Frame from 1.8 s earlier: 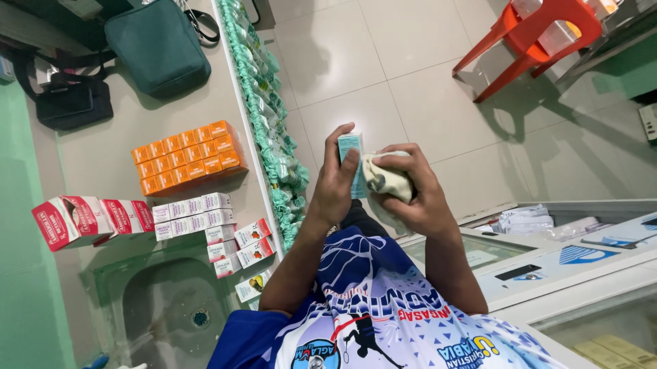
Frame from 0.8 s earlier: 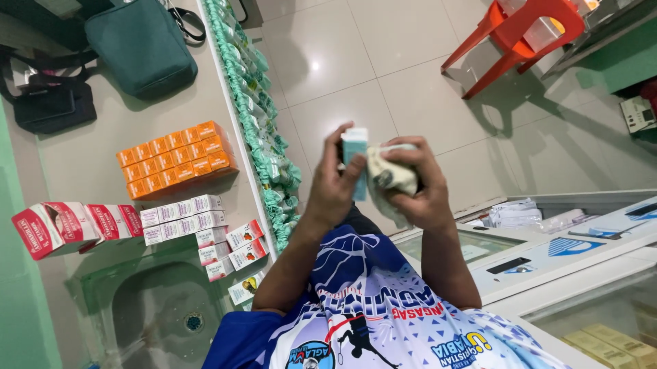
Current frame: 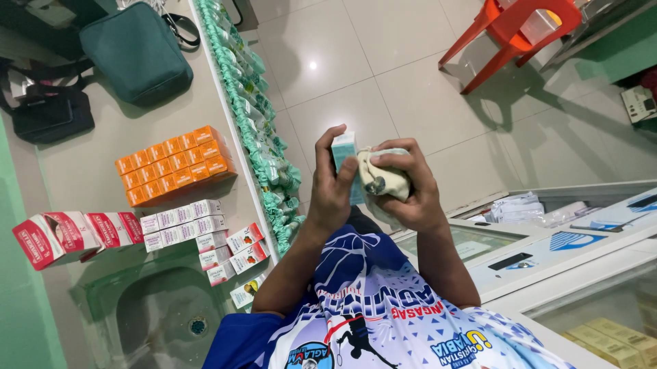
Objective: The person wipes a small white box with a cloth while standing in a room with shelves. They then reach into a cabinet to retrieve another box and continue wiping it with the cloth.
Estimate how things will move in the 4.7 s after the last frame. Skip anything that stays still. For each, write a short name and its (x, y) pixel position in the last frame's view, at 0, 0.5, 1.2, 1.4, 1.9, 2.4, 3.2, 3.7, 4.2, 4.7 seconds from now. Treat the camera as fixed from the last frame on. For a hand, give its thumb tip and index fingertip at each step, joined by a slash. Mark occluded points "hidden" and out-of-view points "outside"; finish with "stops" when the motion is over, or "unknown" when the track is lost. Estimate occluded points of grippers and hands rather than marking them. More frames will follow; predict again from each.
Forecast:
white and teal medicine box: (348, 166) (352, 159) (376, 172) (356, 156) (366, 160) (357, 166) (385, 177) (361, 166) (342, 158) (332, 161)
cream wiping cloth: (383, 178) (385, 177) (408, 164) (388, 176) (398, 167) (391, 174) (416, 184) (392, 183) (375, 175) (359, 192)
left hand: (353, 163)/(343, 130) (357, 154)/(348, 116) (380, 161)/(378, 122) (356, 141)/(355, 109) (370, 154)/(362, 119) (358, 159)/(354, 124) (389, 168)/(387, 131) (367, 155)/(359, 122) (347, 152)/(342, 118) (330, 152)/(330, 125)
right hand: (375, 191)/(376, 158) (376, 188)/(382, 152) (399, 169)/(404, 138) (385, 190)/(384, 157) (390, 175)/(395, 145) (383, 185)/(388, 155) (416, 183)/(423, 178) (391, 184)/(392, 169) (363, 182)/(373, 154) (348, 204)/(346, 173)

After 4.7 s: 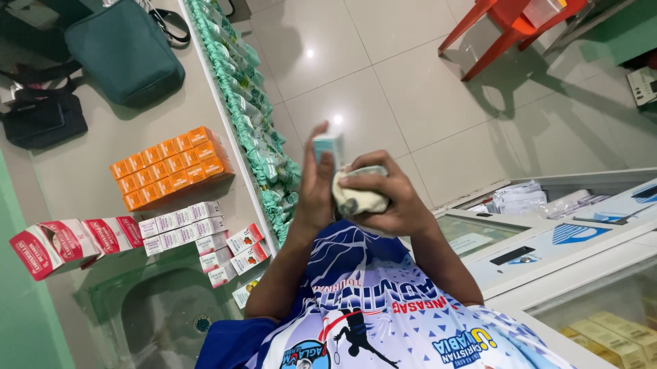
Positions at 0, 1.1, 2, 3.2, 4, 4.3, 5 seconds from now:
white and teal medicine box: (331, 164) (342, 162) (351, 181) (351, 183) (344, 165) (361, 176) (351, 185)
cream wiping cloth: (359, 195) (373, 198) (383, 198) (381, 174) (379, 181) (392, 168) (386, 172)
left hand: (328, 156)/(327, 126) (341, 164)/(339, 128) (353, 188)/(350, 147) (348, 178)/(345, 144) (349, 169)/(341, 131) (359, 170)/(359, 131) (350, 185)/(350, 145)
right hand: (348, 207)/(345, 176) (362, 204)/(365, 173) (375, 205)/(376, 175) (371, 173)/(376, 152) (370, 181)/(372, 160) (385, 168)/(391, 149) (378, 173)/(380, 151)

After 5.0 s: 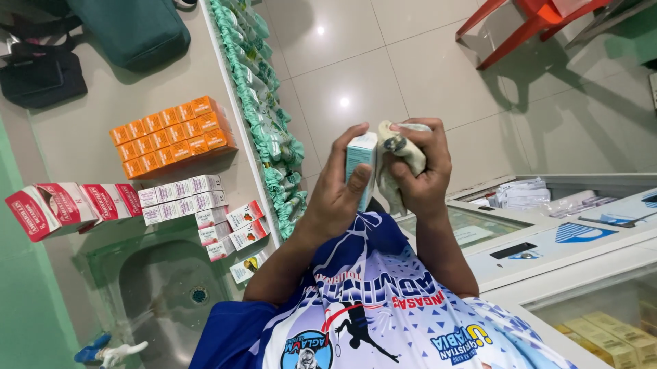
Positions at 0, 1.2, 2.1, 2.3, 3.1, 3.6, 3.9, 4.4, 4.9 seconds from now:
white and teal medicine box: (361, 167) (363, 169) (358, 153) (360, 161) (348, 153) (352, 150) (356, 151) (361, 160) (360, 162)
cream wiping cloth: (398, 156) (398, 154) (387, 173) (400, 152) (390, 168) (390, 166) (392, 161) (396, 156) (388, 164)
left hand: (361, 167)/(363, 125) (366, 169)/(365, 124) (363, 152)/(362, 115) (372, 172)/(367, 125) (335, 146)/(352, 123) (331, 141)/(349, 119) (354, 148)/(350, 114) (367, 157)/(362, 123) (357, 155)/(373, 134)
right hand: (390, 157)/(394, 133) (390, 151)/(396, 133) (381, 176)/(385, 148) (393, 148)/(402, 128) (381, 169)/(391, 141) (382, 168)/(389, 141) (382, 161)/(390, 135) (387, 157)/(395, 130) (381, 167)/(386, 139)

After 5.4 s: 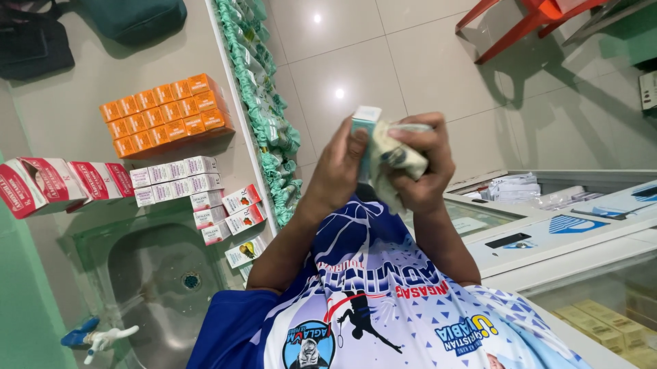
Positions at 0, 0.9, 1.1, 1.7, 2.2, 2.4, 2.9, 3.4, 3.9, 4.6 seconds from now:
white and teal medicine box: (364, 141) (355, 132) (354, 133) (368, 136) (356, 128) (350, 121) (347, 131) (355, 125) (407, 90) (550, 39)
cream wiping cloth: (395, 159) (395, 152) (390, 156) (394, 142) (389, 140) (382, 142) (386, 137) (394, 135) (442, 110) (566, 82)
left hand: (368, 134)/(379, 118) (342, 133)/(339, 91) (352, 131)/(342, 91) (361, 132)/(358, 93) (337, 124)/(346, 91) (341, 119)/(342, 82) (324, 128)/(333, 91) (340, 127)/(345, 98) (404, 92)/(399, 65) (551, 38)/(556, 27)
right hand: (390, 162)/(394, 132) (387, 152)/(394, 126) (380, 156)/(387, 129) (389, 139)/(399, 115) (381, 141)/(389, 115) (375, 145)/(381, 119) (377, 136)/(384, 115) (389, 132)/(395, 116) (442, 102)/(451, 92) (566, 71)/(573, 71)

